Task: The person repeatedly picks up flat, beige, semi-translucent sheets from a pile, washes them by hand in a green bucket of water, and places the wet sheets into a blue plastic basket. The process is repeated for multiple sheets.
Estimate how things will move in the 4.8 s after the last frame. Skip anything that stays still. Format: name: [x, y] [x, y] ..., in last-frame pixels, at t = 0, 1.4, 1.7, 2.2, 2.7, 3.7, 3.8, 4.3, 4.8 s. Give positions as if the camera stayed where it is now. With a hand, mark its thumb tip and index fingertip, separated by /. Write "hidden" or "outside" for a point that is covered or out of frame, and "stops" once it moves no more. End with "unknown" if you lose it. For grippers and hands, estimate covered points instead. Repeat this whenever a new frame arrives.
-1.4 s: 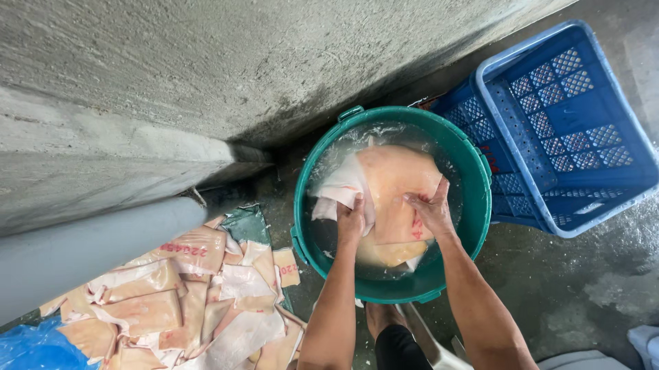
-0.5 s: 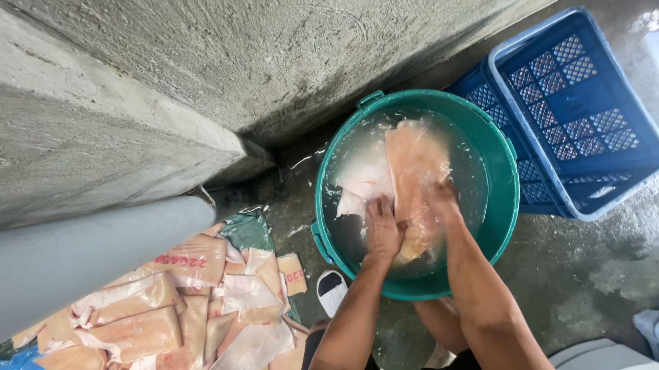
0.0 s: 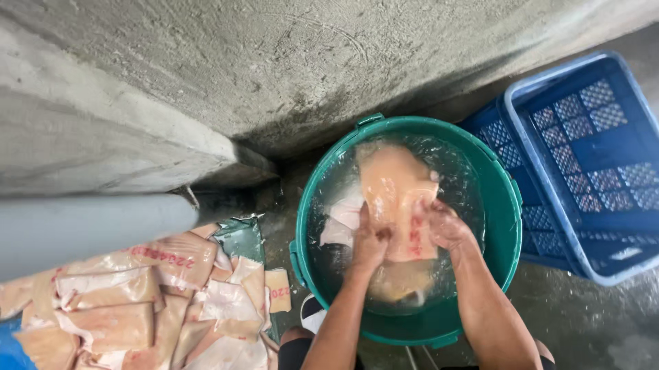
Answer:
beige pork skin sheet with red stamp: [399, 200] [379, 233] [385, 204] [388, 224] [394, 251] [412, 241] [408, 246] [390, 235] [379, 218]
left hand: [391, 227]/[368, 199] [351, 230]/[349, 224] [381, 236]/[370, 229] [375, 264]/[367, 239] [393, 271]/[379, 248] [408, 254]/[405, 239] [402, 247]/[400, 233] [355, 205]/[374, 209] [365, 207]/[371, 206]
right hand: [420, 209]/[418, 198] [364, 228]/[353, 207] [376, 209]/[373, 192] [363, 224]/[358, 204] [372, 216]/[366, 192] [423, 218]/[426, 199] [417, 203]/[421, 182] [369, 230]/[361, 204] [385, 195]/[388, 182]

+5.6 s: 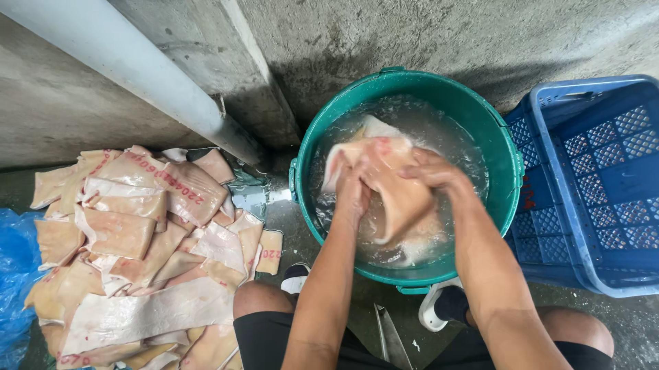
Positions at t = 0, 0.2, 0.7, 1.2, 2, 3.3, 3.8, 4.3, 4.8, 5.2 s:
beige pork skin sheet with red stamp: [391, 180] [402, 176] [406, 200] [409, 206] [291, 148] [319, 169] [320, 162] [308, 162] [311, 171] [311, 171]
pale pink pork skin sheet with red stamp: [383, 131] [383, 131] [383, 131] [383, 131] [383, 131] [392, 167] [395, 157] [389, 168] [383, 165] [379, 170]
left hand: [362, 160]/[361, 150] [367, 170]/[342, 159] [374, 170]/[347, 154] [383, 172]/[378, 166] [275, 161]/[267, 173] [308, 185]/[281, 172] [316, 185]/[280, 169] [347, 183]/[321, 158] [374, 193]/[361, 182] [369, 202]/[358, 184]
right hand: [399, 174]/[396, 157] [419, 166]/[423, 147] [402, 157]/[405, 152] [405, 150]/[399, 156] [309, 123]/[302, 90] [410, 157]/[416, 149] [406, 168]/[414, 154] [409, 149]/[399, 150] [417, 161]/[440, 144] [377, 160]/[389, 135]

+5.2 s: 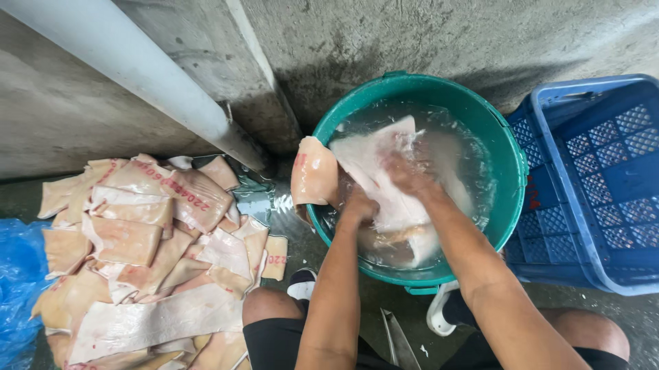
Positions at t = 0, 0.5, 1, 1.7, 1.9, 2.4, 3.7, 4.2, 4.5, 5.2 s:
pale pink pork skin sheet with red stamp: [383, 173] [389, 180] [393, 158] [439, 150] [412, 177] [396, 185] [387, 176] [390, 192] [388, 168] [401, 188]
left hand: [374, 205]/[362, 187] [383, 195]/[381, 183] [378, 169]/[381, 167] [414, 180]/[401, 162] [420, 190]/[394, 152] [378, 159]/[378, 160] [365, 156]/[367, 156] [387, 172]/[363, 162] [356, 152]/[371, 143] [410, 179]/[393, 166]
right hand: [381, 163]/[393, 138] [387, 167]/[389, 158] [395, 211]/[407, 180] [462, 156]/[450, 134] [426, 173]/[415, 155] [397, 164]/[399, 145] [371, 200]/[379, 162] [393, 170]/[404, 152] [376, 190]/[408, 148] [415, 165]/[409, 166]

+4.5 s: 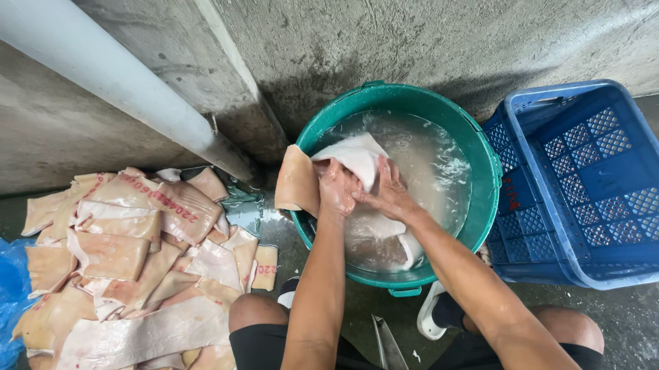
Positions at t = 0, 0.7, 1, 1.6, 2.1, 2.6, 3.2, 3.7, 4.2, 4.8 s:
beige pork skin sheet with red stamp: [297, 182] [297, 182] [297, 182] [297, 182] [297, 182] [307, 160] [289, 169] [345, 193] [367, 169] [368, 161]
pale pink pork skin sheet with red stamp: [358, 170] [374, 190] [373, 199] [375, 175] [385, 190] [383, 190] [363, 173] stops
left hand: [335, 156]/[350, 148] [389, 182]/[373, 170] [379, 207]/[375, 186] [345, 155]/[345, 160] [369, 177]/[346, 165] [305, 173]/[287, 164] [319, 200]/[301, 178] [332, 186]/[334, 186] [383, 181]/[386, 166] [360, 169]/[354, 157]
right hand: [355, 193]/[386, 152] [395, 168]/[390, 169] [372, 186]/[370, 155] [398, 141]/[386, 147] [411, 173]/[413, 162] [394, 181]/[402, 156] [322, 173]/[325, 158] [400, 208]/[408, 201] [406, 170]/[396, 132] [408, 130]/[411, 111]

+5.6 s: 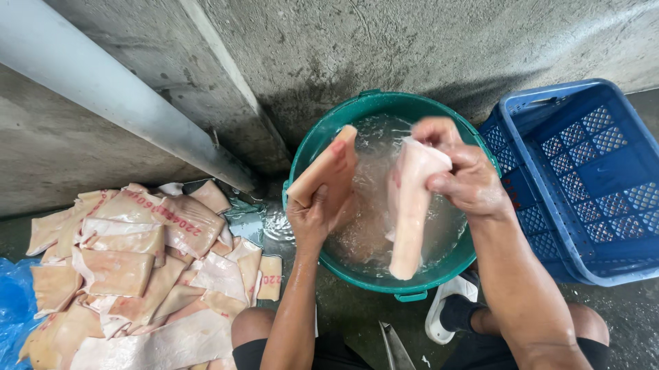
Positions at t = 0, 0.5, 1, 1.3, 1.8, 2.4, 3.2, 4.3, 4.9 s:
beige pork skin sheet with red stamp: [327, 173] [317, 170] [345, 153] [388, 155] [420, 125] [417, 143] [416, 139] [521, 126] outside
pale pink pork skin sheet with red stamp: [412, 200] [348, 185] [366, 172] [397, 184] [430, 171] [424, 179] [420, 172] [509, 168] outside
left hand: [330, 185]/[334, 162] [326, 196]/[326, 179] [358, 184]/[344, 164] [377, 192]/[362, 164] [388, 210]/[377, 159] [383, 204]/[379, 176] [375, 201]/[372, 172] [439, 172]/[446, 140] [625, 138]/[624, 118]
right hand: [439, 188]/[424, 166] [362, 135]/[370, 130] [396, 152]/[403, 126] [402, 198]/[399, 171] [442, 176]/[449, 149] [439, 185]/[440, 168] [433, 174]/[432, 163] [530, 178]/[526, 169] outside

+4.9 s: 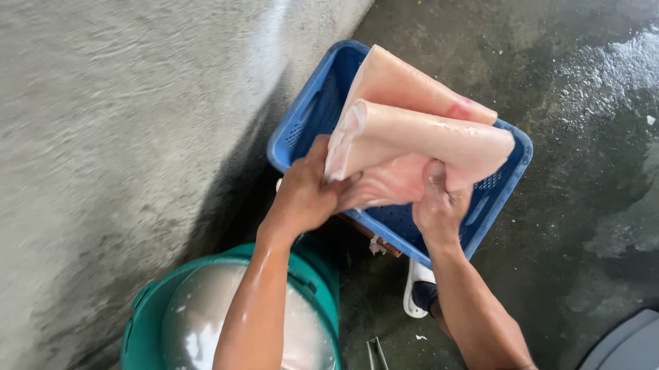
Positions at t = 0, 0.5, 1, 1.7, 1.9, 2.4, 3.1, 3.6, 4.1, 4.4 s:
beige pork skin sheet with red stamp: [417, 90] [384, 94] [337, 128] [326, 141] [326, 141] hidden hidden hidden hidden hidden
pale pink pork skin sheet with red stamp: [412, 149] [378, 137] [372, 125] [377, 128] stops
long whitish pork skin sheet: outside outside outside outside outside outside outside outside outside [275, 361]
left hand: [353, 174]/[338, 146] [358, 144]/[347, 127] [374, 138]/[362, 102] [385, 120]/[358, 81] [375, 134]/[342, 88] [282, 236]/[210, 196] outside outside outside/[219, 356] outside/[266, 358]
right hand: [432, 163]/[436, 144] [397, 136]/[400, 129] [391, 117]/[394, 120] [383, 110]/[404, 98] [368, 116]/[386, 93] [281, 211]/[288, 161] [270, 369]/[263, 323] [277, 356]/[274, 343] outside [239, 342]/[232, 309]

